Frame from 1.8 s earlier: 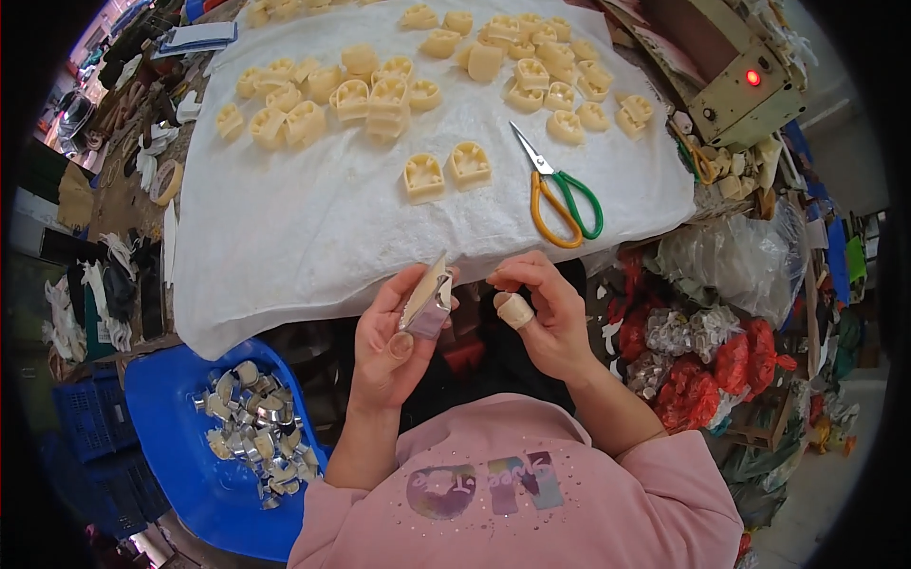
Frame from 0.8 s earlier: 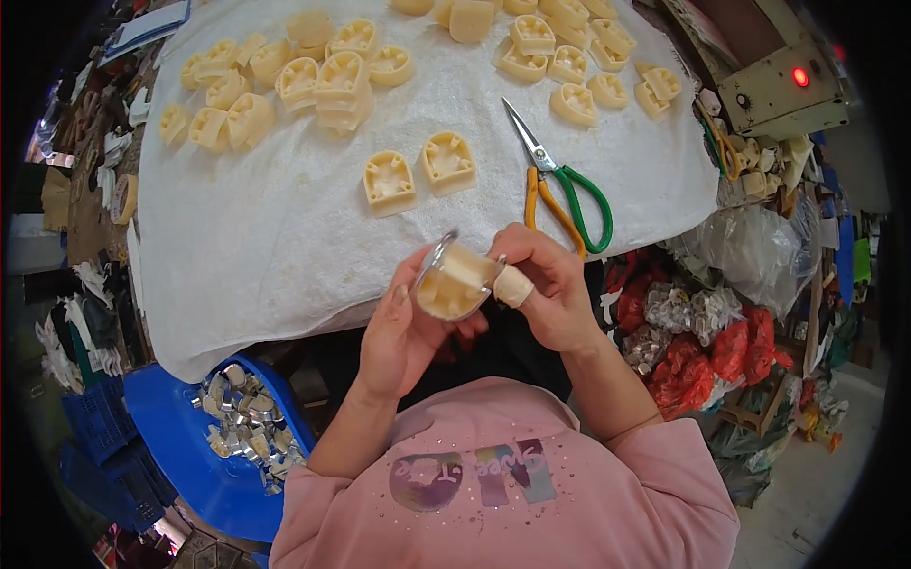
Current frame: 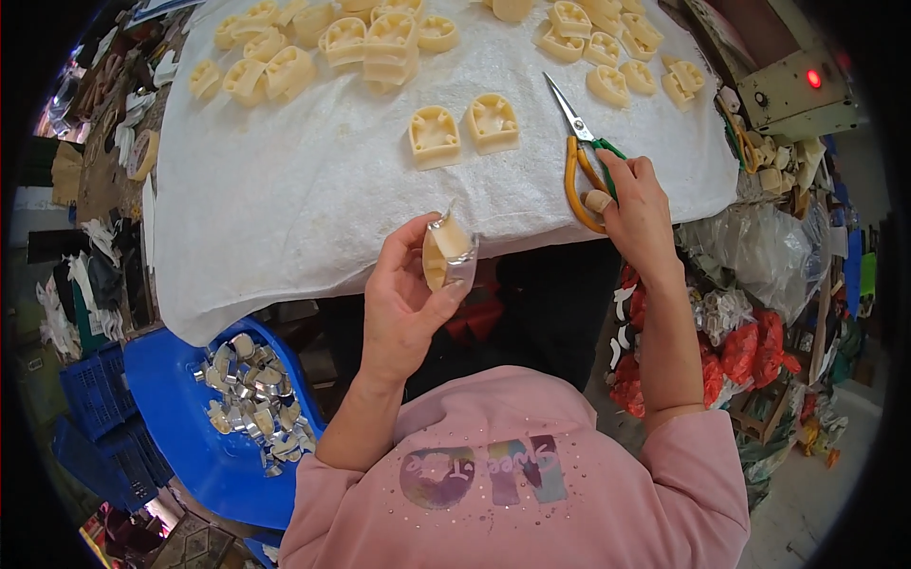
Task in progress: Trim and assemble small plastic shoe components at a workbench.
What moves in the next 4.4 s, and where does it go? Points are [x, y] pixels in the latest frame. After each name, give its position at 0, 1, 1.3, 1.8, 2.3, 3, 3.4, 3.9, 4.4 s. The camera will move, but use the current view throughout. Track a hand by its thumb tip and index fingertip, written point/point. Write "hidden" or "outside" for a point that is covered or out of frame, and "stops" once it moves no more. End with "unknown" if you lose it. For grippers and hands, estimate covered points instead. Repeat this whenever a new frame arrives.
cream plastic heel with silver wrap: [448, 253] [416, 267] [423, 271] [427, 271] [430, 271] [404, 279] [416, 287] [427, 291] [430, 280]
scissors with green and yellow handles: [587, 145] [521, 328] [517, 327] [517, 326] [519, 327] [558, 318] [561, 320] [564, 324] [567, 312]
left hand: [465, 283]/[434, 216] [417, 295]/[404, 239] [427, 300]/[414, 244] [426, 298]/[417, 244] [424, 301]/[420, 243] [402, 316]/[408, 243] [401, 321]/[424, 252] [408, 324]/[435, 258] [426, 315]/[436, 248]
right hand: [599, 195]/[606, 153] [520, 376]/[513, 312] [514, 373]/[507, 310] [513, 372]/[503, 311] [511, 369]/[502, 319] [579, 338]/[559, 286] [586, 340]/[563, 291] [584, 332]/[574, 296] [585, 326]/[576, 289]

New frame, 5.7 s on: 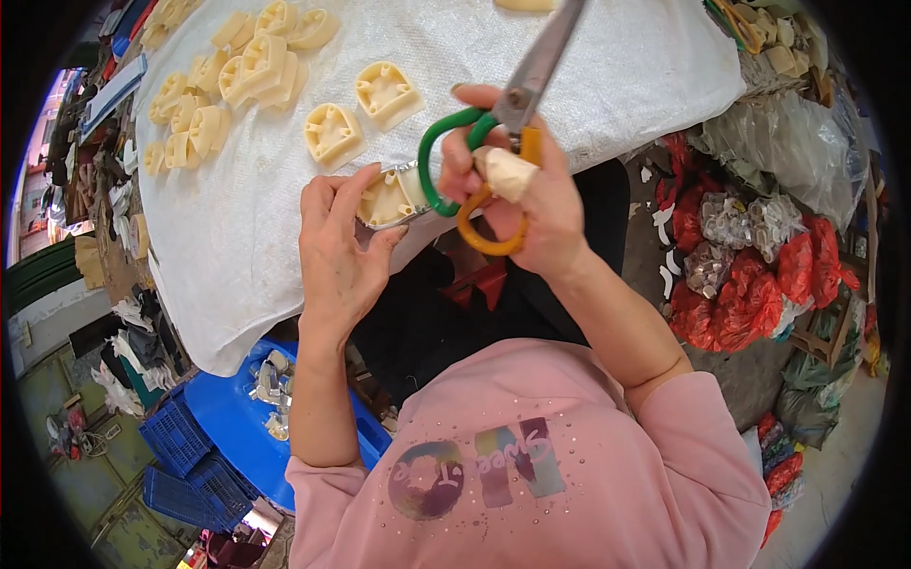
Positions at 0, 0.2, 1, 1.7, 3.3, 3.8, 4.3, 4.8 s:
cream plastic heel with silver wrap: [390, 198] [387, 199] [392, 195] [393, 193] [391, 204] [310, 326] [291, 354] [303, 396]
scissors with green and yellow handles: [508, 125] [499, 137] [466, 66] [454, 64] [571, 98] [527, 88] [569, 35] [579, 39]
left hand: [386, 231]/[380, 169] [395, 233]/[376, 172] [391, 227]/[378, 167] [397, 228]/[376, 168] [401, 238]/[365, 178] [331, 356]/[290, 293] [313, 371]/[277, 350] [325, 394]/[289, 399]
right hand: [500, 161]/[468, 87] [471, 175]/[448, 113] [448, 101]/[429, 44] [437, 116]/[396, 54] [537, 123]/[537, 56] [567, 110]/[520, 58] [589, 70]/[570, 24] [604, 63]/[597, 28]

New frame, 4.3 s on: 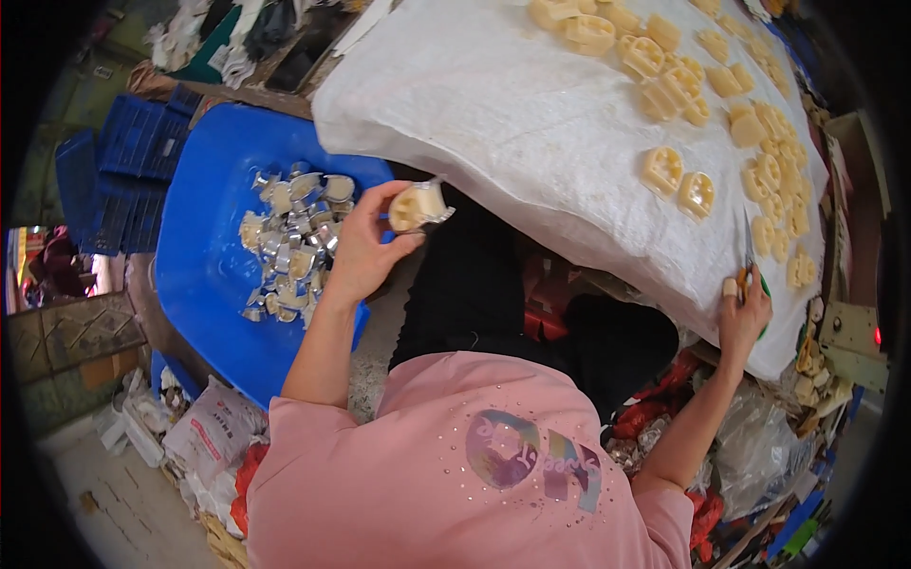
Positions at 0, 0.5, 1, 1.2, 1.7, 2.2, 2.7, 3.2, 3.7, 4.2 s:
cream plastic heel with silver wrap: [419, 206] [332, 239] hidden hidden hidden hidden hidden hidden hidden hidden
scissors with green and yellow handles: [752, 270] [748, 274] [751, 284] [744, 276] [750, 288] [755, 288] stops
left hand: [419, 240]/[406, 189] [349, 259]/[319, 226] [518, 291]/[530, 266] [531, 277]/[548, 256] [607, 238]/[627, 223] [642, 256]/[669, 247] [717, 339]/[731, 338] [729, 339]/[737, 340] [732, 339]/[741, 335] [736, 329]/[741, 325]
right hand: [734, 290]/[753, 264] [740, 294]/[756, 278] [742, 304]/[757, 285] [731, 295]/[749, 281] [730, 301]/[748, 293] [737, 304]/[751, 289] [810, 276]/[827, 264] [829, 220]/[843, 218] [836, 214]/[837, 207] [859, 246]/[869, 245]

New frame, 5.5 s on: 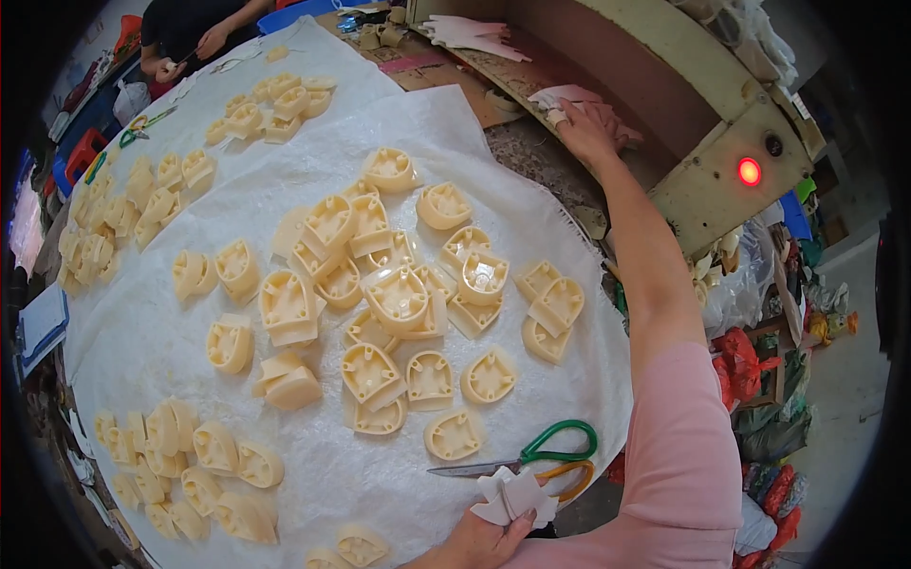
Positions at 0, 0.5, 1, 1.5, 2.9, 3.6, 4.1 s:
bunch of white curved strips: [514, 498] [520, 495] [521, 488] [455, 552] outside outside outside
left hand: [527, 516]/[531, 496] [528, 513]/[535, 484] [531, 505]/[543, 477] outside/[475, 545] outside outside outside
right hand: [561, 120]/[568, 99] [551, 115]/[562, 89] [606, 263]/[607, 220] [506, 542]/[493, 520] outside outside outside

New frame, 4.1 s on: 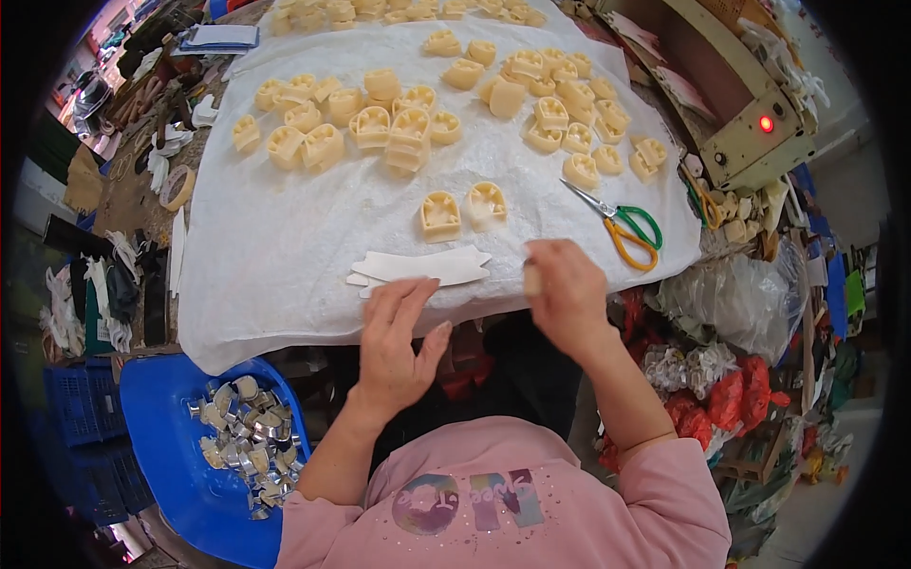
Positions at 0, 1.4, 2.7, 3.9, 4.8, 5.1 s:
single white curved strip: hidden [433, 296] [414, 325] [436, 331] [465, 328] [471, 330]
cream plastic heel block: [487, 205] [529, 220] [486, 344] [468, 331] [487, 336] [487, 347]
left hand: [437, 321]/[432, 278] [388, 296]/[422, 269] [416, 327]/[457, 294] [422, 334]/[432, 321] [457, 341]/[455, 313] [470, 344]/[469, 329]
right hand: [533, 275]/[531, 250] [547, 235]/[538, 200] [501, 335]/[508, 327] [495, 351]/[475, 337] [501, 350]/[485, 325] [504, 360]/[486, 332]

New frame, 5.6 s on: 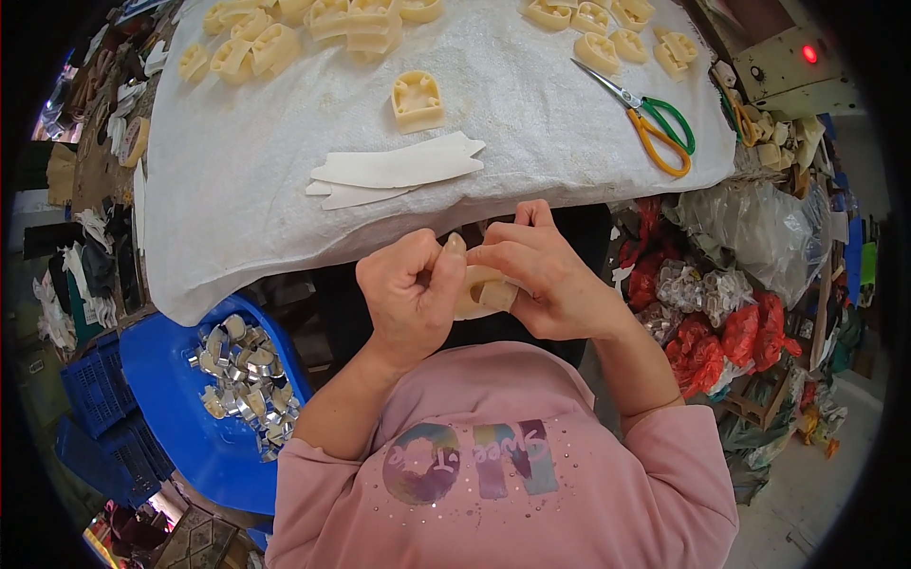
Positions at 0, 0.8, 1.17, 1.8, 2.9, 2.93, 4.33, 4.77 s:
single white curved strip: [454, 223] [445, 196] [505, 242] [492, 246] [486, 249] [487, 248] [472, 259] [477, 260]
cream plastic heel block: [477, 289] [415, 232] [481, 278] [480, 267] [491, 277] [492, 276] [504, 273] [508, 279]
left hand: [455, 244]/[434, 282] [412, 260]/[402, 259] [465, 310]/[467, 306] [471, 298]/[475, 291] [478, 295]/[478, 299] [473, 296]/[478, 299] [490, 265]/[481, 252] [495, 270]/[487, 258]
right hand: [505, 286]/[472, 270] [537, 286]/[537, 225] [553, 235]/[525, 218] [521, 268]/[489, 245] [507, 284]/[478, 216] [504, 282]/[477, 214] [515, 243]/[514, 237] [514, 248]/[521, 242]

